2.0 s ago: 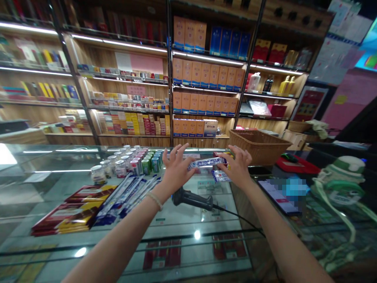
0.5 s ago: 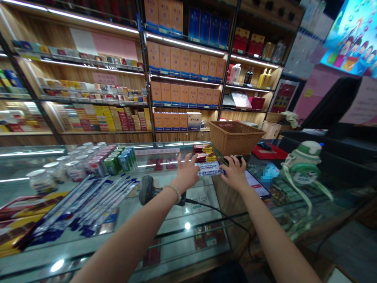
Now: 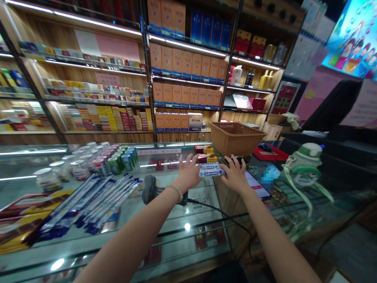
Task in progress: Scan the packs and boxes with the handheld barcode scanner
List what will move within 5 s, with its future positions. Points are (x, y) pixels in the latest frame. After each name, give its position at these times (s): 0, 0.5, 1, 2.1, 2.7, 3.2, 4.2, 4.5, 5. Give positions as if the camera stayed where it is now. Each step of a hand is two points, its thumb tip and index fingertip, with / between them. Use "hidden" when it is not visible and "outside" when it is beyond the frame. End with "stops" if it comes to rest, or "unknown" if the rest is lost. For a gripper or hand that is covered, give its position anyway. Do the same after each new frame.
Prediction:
blue and white candy stick pack: (115, 205) (115, 205) (115, 205) (115, 205) (115, 205) (115, 205) (107, 198) (106, 195) (122, 174)
left hand: (199, 177)/(201, 168) (201, 177)/(200, 160) (184, 164)/(182, 150) (106, 180)/(105, 163) (92, 200)/(90, 188) (87, 217)/(85, 213) (88, 216)/(87, 217) (86, 208)/(90, 211) (101, 180)/(103, 182)
right hand: (223, 174)/(220, 166) (218, 175)/(216, 161) (202, 167)/(201, 152) (135, 172)/(134, 156) (117, 185)/(111, 171) (125, 190)/(115, 185) (125, 184)/(124, 184) (129, 178)/(130, 178) (146, 165)/(148, 166)

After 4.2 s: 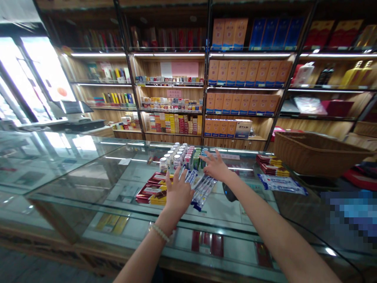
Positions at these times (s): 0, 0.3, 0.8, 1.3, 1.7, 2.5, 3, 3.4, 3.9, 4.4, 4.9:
blue and white candy stick pack: (200, 181) (201, 178) (213, 165) (229, 157) (232, 159) (231, 161) stops
left hand: (192, 189)/(191, 191) (192, 184)/(193, 187) (201, 166)/(200, 168) (216, 155)/(216, 156) (218, 156)/(218, 156) (218, 158)/(217, 159) (221, 159)/(219, 159) (222, 165)/(220, 160) stops
right hand: (206, 173)/(205, 173) (210, 170)/(211, 169) (226, 161)/(226, 162) (241, 156)/(241, 156) (244, 159)/(243, 158) (240, 165)/(242, 159) (242, 164)/(243, 160) (242, 165)/(243, 160) (239, 165)/(242, 158) (239, 165)/(240, 162) (240, 163)/(241, 162)

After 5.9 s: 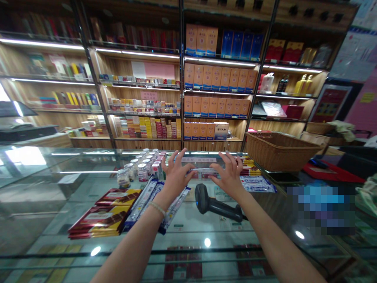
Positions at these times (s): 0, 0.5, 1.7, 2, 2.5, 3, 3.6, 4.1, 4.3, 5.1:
blue and white candy stick pack: (203, 171) (202, 171) (200, 168) (201, 169) (202, 168) (197, 165) stops
black handheld barcode scanner: (215, 206) (215, 206) (215, 206) (215, 206) (213, 204) (216, 194) (215, 195) (215, 194) (215, 195) (213, 201)
left hand: (195, 171)/(193, 171) (198, 175)/(195, 164) (190, 172)/(190, 167) (190, 173)/(190, 167) (190, 173)/(189, 167) (185, 170)/(185, 166) stops
right hand: (210, 175)/(211, 167) (211, 174)/(212, 168) (207, 182)/(205, 164) (208, 211)/(210, 185) (208, 212)/(213, 200) (218, 201)/(216, 191) (217, 204)/(218, 194) (218, 203)/(217, 191) (218, 203)/(218, 194) (210, 206)/(214, 199)

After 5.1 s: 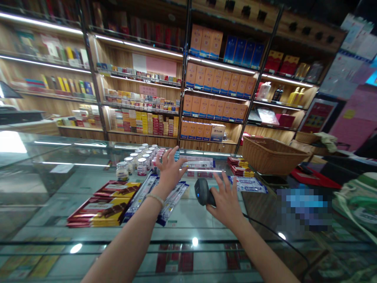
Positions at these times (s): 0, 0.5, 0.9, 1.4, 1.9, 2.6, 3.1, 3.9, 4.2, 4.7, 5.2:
left hand: (185, 168)/(186, 163) (186, 168)/(187, 163) (187, 168)/(187, 163) (188, 168)/(189, 165) (192, 170)/(192, 167) (193, 170)/(192, 169) (192, 169)/(192, 165) (194, 171)/(192, 168) (195, 173)/(193, 165) (192, 169)/(191, 165) (191, 167)/(190, 162)
right hand: (207, 203)/(211, 196) (206, 209)/(209, 195) (209, 176)/(213, 158) (209, 172)/(211, 162) (210, 172)/(210, 168) (210, 170)/(210, 169) (212, 169)/(212, 169) (210, 172)/(212, 168) (209, 171)/(212, 166) (210, 171)/(213, 165) (217, 167)/(218, 163)

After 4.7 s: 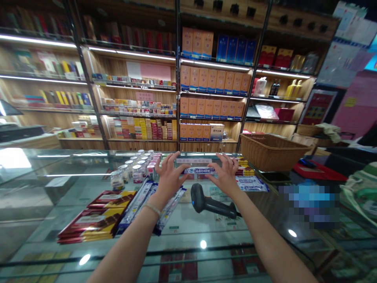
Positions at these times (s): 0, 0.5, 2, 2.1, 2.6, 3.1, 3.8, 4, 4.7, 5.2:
blue and white candy stick pack: (199, 170) (203, 166) (285, 182) (284, 181) (279, 185) (277, 187) (258, 202) stops
left hand: (188, 173)/(187, 168) (186, 171)/(185, 166) (237, 183)/(240, 179) (237, 185)/(240, 180) (236, 188)/(240, 185) (236, 190)/(240, 185) (242, 190)/(242, 176) (245, 188)/(243, 173) (240, 177)/(236, 163) (220, 175)/(218, 162)
right hand: (207, 174)/(209, 167) (214, 169)/(214, 164) (266, 180)/(267, 175) (267, 182)/(267, 177) (266, 187)/(265, 182) (267, 189)/(264, 183) (261, 190)/(261, 176) (260, 190)/(259, 176) (257, 184)/(254, 171) (239, 181)/(236, 170)

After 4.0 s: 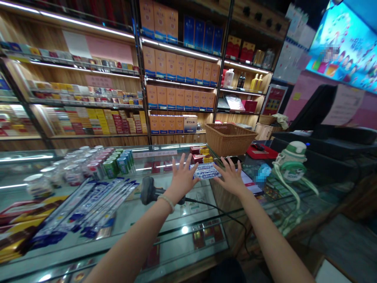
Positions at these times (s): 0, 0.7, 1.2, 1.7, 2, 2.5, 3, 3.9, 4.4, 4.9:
blue and white candy stick pack: hidden hidden hidden hidden hidden (102, 215) (102, 215) (103, 211) (103, 205) (109, 194)
left hand: (199, 178)/(198, 164) (192, 168)/(190, 155) (170, 169)/(169, 157) (139, 177)/(138, 165) (118, 183)/(118, 171) (88, 198)/(89, 186) (90, 221)/(88, 211) (88, 231)/(88, 227) (90, 223)/(87, 225) (91, 210)/(91, 215)
right hand: (214, 178)/(214, 165) (209, 173)/(208, 161) (193, 172)/(191, 162) (168, 176)/(166, 166) (151, 180)/(151, 170) (122, 191)/(123, 179) (125, 194)/(117, 184) (129, 194)/(126, 192) (128, 187)/(128, 187) (135, 180)/(136, 180)

